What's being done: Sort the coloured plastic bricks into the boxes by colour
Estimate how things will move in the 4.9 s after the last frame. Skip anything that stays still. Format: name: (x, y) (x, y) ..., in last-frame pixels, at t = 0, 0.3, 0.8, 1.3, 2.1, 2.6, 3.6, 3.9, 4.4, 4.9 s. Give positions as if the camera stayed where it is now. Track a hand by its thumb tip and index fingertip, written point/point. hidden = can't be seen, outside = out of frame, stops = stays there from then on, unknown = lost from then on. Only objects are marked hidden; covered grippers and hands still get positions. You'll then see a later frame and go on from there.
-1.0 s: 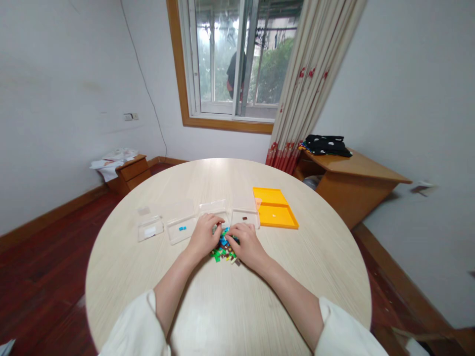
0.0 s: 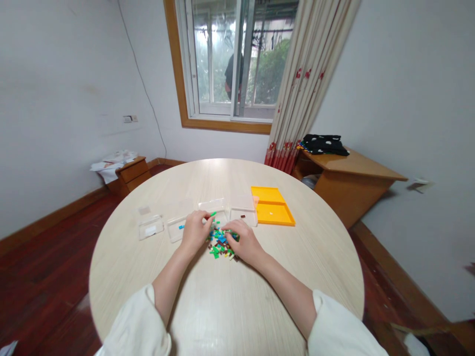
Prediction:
small green brick: hidden hidden hidden (219, 237) (223, 221) (211, 215) hidden hidden hidden hidden
left hand: (213, 217)/(213, 221) (211, 218)/(209, 223) (213, 217)/(213, 220) (218, 220)/(218, 226) (220, 222)/(223, 223) (210, 217)/(209, 222) (225, 227)/(227, 227) (220, 222)/(222, 224) (209, 218)/(209, 223) (210, 217)/(209, 223)
right hand: (227, 233)/(221, 232) (222, 242)/(214, 241) (219, 242)/(216, 243) (219, 240)/(217, 244) (230, 226)/(223, 222) (232, 231)/(226, 230) (230, 225)/(228, 228) (230, 225)/(226, 227) (229, 231)/(226, 235) (229, 232)/(224, 235)

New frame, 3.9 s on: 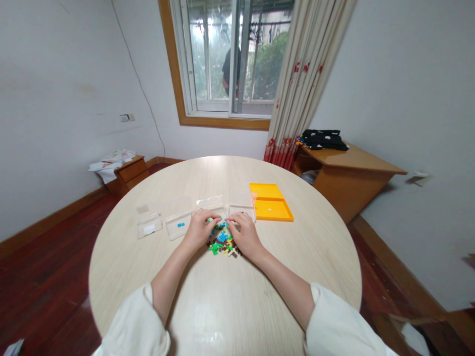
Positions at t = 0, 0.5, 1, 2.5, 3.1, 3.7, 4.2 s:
small green brick: hidden hidden (225, 229) (223, 221) (221, 219) (210, 215) hidden
left hand: (218, 219)/(221, 221) (207, 215)/(207, 220) (208, 214)/(207, 220) (221, 224)/(222, 223) (218, 221)/(219, 222) (207, 214)/(208, 217) (211, 215)/(211, 217)
right hand: (228, 222)/(224, 224) (228, 228)/(225, 232) (228, 229)/(223, 232) (226, 222)/(219, 224) (226, 222)/(219, 220) (227, 232)/(222, 233) (226, 232)/(225, 234)

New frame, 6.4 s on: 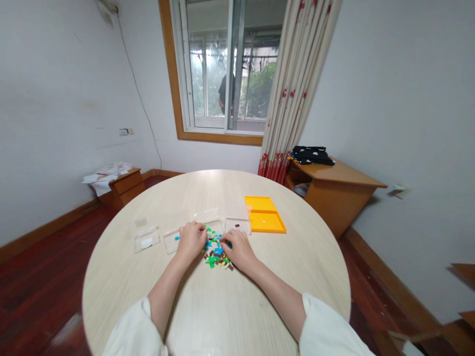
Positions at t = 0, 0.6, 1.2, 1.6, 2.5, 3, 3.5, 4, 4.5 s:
left hand: (204, 230)/(205, 233) (204, 230)/(205, 233) (204, 231)/(206, 232) (204, 230)/(206, 232) (205, 226)/(206, 230) (216, 233)/(215, 232) (214, 231)/(216, 230) (207, 227)/(208, 229) (207, 227)/(205, 230)
right hand: (222, 243)/(219, 244) (232, 240)/(223, 237) (226, 243)/(218, 244) (226, 243)/(217, 245) (226, 246)/(216, 247) (226, 238)/(214, 234) (222, 236)/(214, 230) (219, 241)/(211, 240) (216, 247)/(210, 247)

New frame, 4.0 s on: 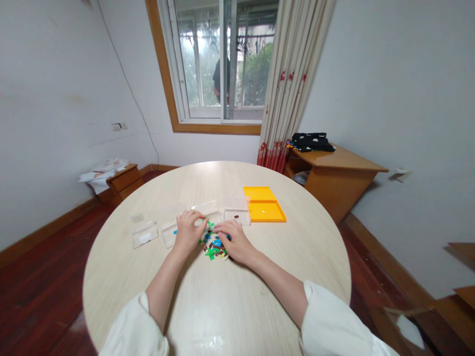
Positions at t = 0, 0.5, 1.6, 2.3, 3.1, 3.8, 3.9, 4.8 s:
right hand: (218, 233)/(210, 233) (215, 239)/(210, 239) (218, 232)/(209, 225) (214, 242)/(208, 238) (215, 241)/(209, 239) (220, 227)/(211, 222) (219, 229)/(211, 224) (209, 254)/(202, 250)

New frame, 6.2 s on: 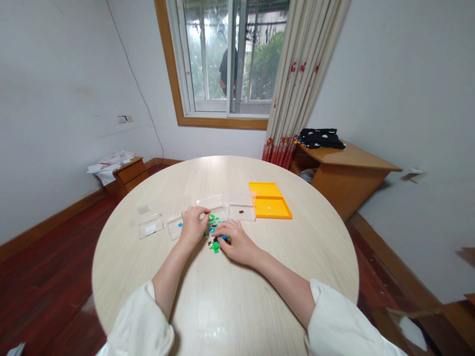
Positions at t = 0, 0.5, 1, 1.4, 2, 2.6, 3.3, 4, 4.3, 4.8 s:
flat green brick: (215, 246) (216, 247) (216, 243) (219, 230) (223, 224) (211, 214) hidden hidden hidden hidden
left hand: (208, 215)/(211, 215) (208, 215)/(211, 212) (211, 214)/(212, 216) (218, 217)/(216, 225) (224, 221)/(221, 232) (209, 214)/(212, 213) (209, 212)/(212, 212) (227, 226)/(223, 233) (222, 220)/(221, 227) (208, 214)/(210, 213)
right hand: (219, 238)/(211, 239) (218, 249)/(212, 247) (218, 246)/(215, 248) (219, 232)/(221, 233) (226, 225)/(223, 224) (223, 243)/(221, 243) (222, 238)/(220, 240) (226, 228)/(226, 229) (225, 225)/(222, 219) (215, 259)/(212, 250)

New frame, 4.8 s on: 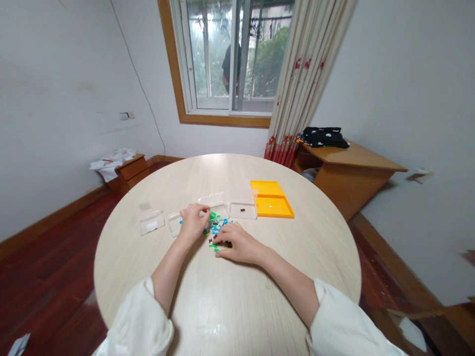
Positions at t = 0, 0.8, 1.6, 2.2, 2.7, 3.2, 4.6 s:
small green brick: (216, 250) (217, 249) (216, 251) (217, 249) (216, 246) (225, 221) (215, 218)
left hand: (210, 211)/(211, 211) (210, 211)/(211, 210) (210, 211)/(211, 210) (210, 211)/(211, 211) (210, 210)/(211, 212) (226, 220)/(223, 226) (224, 222)/(226, 219)
right hand: (216, 257)/(212, 247) (218, 253)/(217, 250) (217, 254)/(215, 249) (217, 250)/(217, 251) (218, 248)/(216, 250) (228, 222)/(224, 223) (229, 220)/(229, 213)

